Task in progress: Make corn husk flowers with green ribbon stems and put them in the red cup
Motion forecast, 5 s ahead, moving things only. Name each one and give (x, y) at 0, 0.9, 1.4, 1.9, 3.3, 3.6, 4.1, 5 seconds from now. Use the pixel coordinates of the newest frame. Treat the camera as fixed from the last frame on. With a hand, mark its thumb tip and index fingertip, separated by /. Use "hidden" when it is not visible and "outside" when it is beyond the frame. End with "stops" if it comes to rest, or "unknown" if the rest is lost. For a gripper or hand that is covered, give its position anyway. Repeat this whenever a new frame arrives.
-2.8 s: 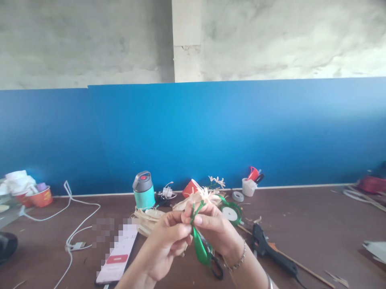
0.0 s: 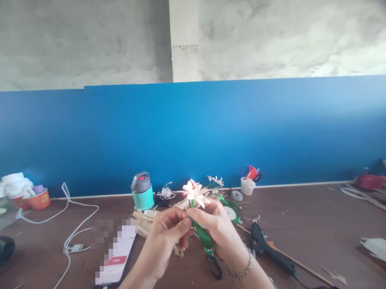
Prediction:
corn husk flower sprig with green stem: (193, 197) (193, 196) (191, 194) (190, 193) (187, 192) (186, 192) (176, 187) (192, 196)
green satin ribbon: (203, 236) (202, 234) (200, 232) (199, 232) (192, 231) (190, 231) (188, 217) (197, 237)
left hand: (193, 217)/(190, 226) (192, 216)/(188, 225) (191, 216)/(187, 222) (190, 215)/(186, 223) (188, 215)/(183, 222) (188, 215)/(183, 220) (180, 205)/(177, 209) (188, 216)/(189, 219)
right hand: (188, 209)/(192, 215) (190, 204)/(194, 205) (191, 201)/(195, 210) (191, 202)/(194, 208) (190, 204)/(192, 210) (191, 204)/(191, 214) (193, 198)/(191, 199) (192, 205)/(191, 207)

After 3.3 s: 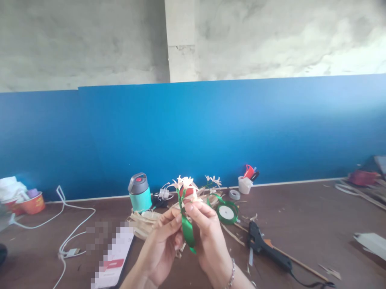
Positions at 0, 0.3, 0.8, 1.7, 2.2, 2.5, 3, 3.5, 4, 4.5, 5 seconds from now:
corn husk flower sprig with green stem: (183, 193) (183, 192) (172, 187) (189, 196) (181, 192) (185, 195) (188, 195) (188, 195) (188, 194) (183, 192) (185, 194)
green satin ribbon: (188, 232) (186, 232) (185, 218) (194, 238) (196, 228) (192, 235) (191, 235) (194, 235) (191, 235) (188, 230) (197, 232)
left hand: (185, 216)/(179, 223) (184, 215)/(180, 221) (176, 206)/(174, 210) (185, 216)/(187, 219) (184, 211)/(180, 218) (188, 216)/(184, 222) (188, 217)/(183, 224) (189, 217)/(183, 227) (189, 218)/(187, 229) (184, 213)/(179, 224) (188, 215)/(185, 221)
right hand: (186, 205)/(189, 210) (187, 205)/(188, 215) (190, 198)/(188, 200) (189, 206)/(188, 208) (194, 197)/(191, 197) (187, 199)/(188, 208) (189, 197)/(193, 212) (189, 200)/(191, 212) (190, 196)/(188, 206) (192, 197)/(187, 196) (190, 197)/(191, 205)

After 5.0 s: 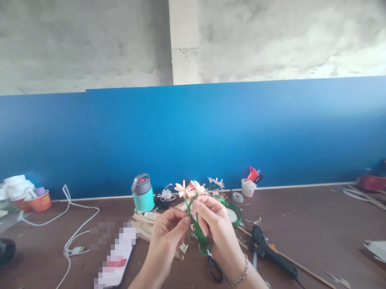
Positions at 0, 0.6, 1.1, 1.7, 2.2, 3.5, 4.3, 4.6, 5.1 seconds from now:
corn husk flower sprig with green stem: (189, 195) (186, 194) (188, 194) (190, 197) (190, 196) (185, 197) (185, 194) (184, 193) (179, 191)
green satin ribbon: (200, 234) (199, 234) (197, 234) (200, 242) (194, 238) (197, 238) (191, 235) (190, 235) (194, 235)
left hand: (192, 217)/(188, 222) (188, 215)/(185, 220) (188, 215)/(186, 223) (192, 220)/(187, 229) (185, 219)/(185, 222) (190, 228)/(186, 232) (182, 217)/(180, 222) (182, 217)/(180, 223) (181, 211)/(174, 217)
right hand: (194, 199)/(194, 207) (194, 198)/(191, 205) (189, 211)/(189, 216) (187, 213)/(188, 216) (184, 211)/(186, 213) (184, 217)/(189, 221) (182, 213)/(185, 216) (182, 212)/(184, 215) (182, 212)/(182, 218)

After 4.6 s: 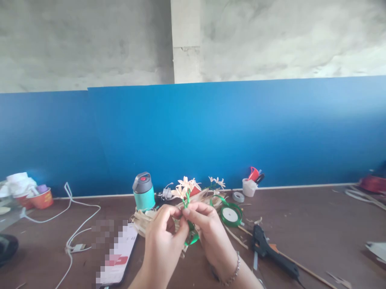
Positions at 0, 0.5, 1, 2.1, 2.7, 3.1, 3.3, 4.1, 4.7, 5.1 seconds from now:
corn husk flower sprig with green stem: (185, 192) (181, 190) (187, 191) (189, 196) (177, 191) (183, 189) (184, 189) (193, 197) (192, 193) (186, 192)
green satin ribbon: (192, 234) (195, 234) (182, 219) (200, 237) (199, 238) (183, 217) (182, 217) (201, 240) (193, 235) (194, 235)
left hand: (184, 216)/(181, 222) (183, 210)/(175, 215) (181, 210)/(172, 216) (195, 221)/(187, 226) (185, 210)/(176, 218) (181, 208)/(173, 216) (179, 208)/(172, 216) (188, 220)/(180, 225) (184, 215)/(183, 217) (185, 213)/(182, 221)
right hand: (183, 211)/(185, 213) (183, 211)/(184, 217) (184, 220)/(188, 227) (186, 215)/(189, 220) (181, 219)/(184, 210) (183, 216)/(187, 223) (182, 219)/(188, 225) (188, 214)/(187, 212) (186, 211)/(189, 216) (183, 212)/(185, 212)

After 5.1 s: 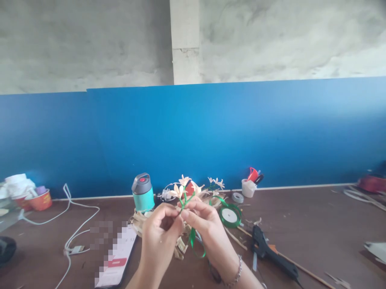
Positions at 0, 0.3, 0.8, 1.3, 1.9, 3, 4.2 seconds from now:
corn husk flower sprig with green stem: (185, 193) (180, 189) (177, 190) (166, 196) (162, 204) (164, 204) (165, 208)
green satin ribbon: (192, 236) (195, 236) (184, 214) (178, 219) (175, 248) (181, 245) (183, 245)
single corn husk flower: hidden hidden hidden hidden hidden (181, 209) (175, 214)
left hand: (183, 214)/(180, 222) (182, 209)/(176, 216) (182, 205)/(176, 211) (170, 212)/(164, 219) (161, 226)/(155, 230) (165, 224)/(159, 232) (168, 226)/(161, 234)
right hand: (182, 212)/(184, 213) (182, 209)/(182, 211) (188, 216)/(184, 213) (187, 222)/(185, 235) (181, 242)/(173, 246) (171, 218)/(173, 219) (165, 221)/(168, 225)

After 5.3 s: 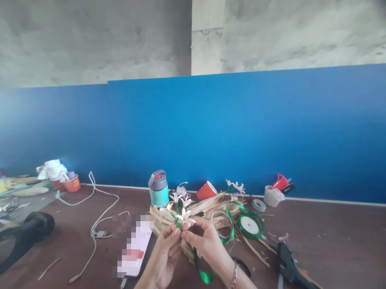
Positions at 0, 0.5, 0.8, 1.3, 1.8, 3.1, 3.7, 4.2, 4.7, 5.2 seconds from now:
corn husk flower sprig with green stem: (179, 210) (184, 213) (185, 214) (184, 213) (190, 219) (182, 210) (180, 208) (186, 202) (215, 200) (217, 205)
green satin ribbon: (199, 265) (201, 265) (201, 262) (199, 263) (199, 256) (199, 259) (199, 254) (196, 242) (217, 239) (215, 251)
single corn husk flower: (185, 218) (191, 224) (192, 224) (191, 223) hidden hidden hidden hidden hidden hidden
left hand: (181, 231)/(178, 232) (184, 233)/(179, 240) (186, 232)/(181, 239) (186, 234)/(180, 240) (190, 233)/(186, 239) (179, 228)/(173, 232) (173, 227)/(166, 232) (184, 222)/(178, 227) (211, 220)/(204, 225) (211, 222)/(202, 229)
right hand: (179, 235)/(184, 232) (181, 233)/(184, 228) (182, 232)/(187, 232) (182, 233)/(186, 229) (182, 232)/(188, 232) (182, 232)/(187, 232) (186, 235)/(190, 233) (191, 226)/(190, 220) (208, 214)/(206, 212) (206, 216)/(206, 217)

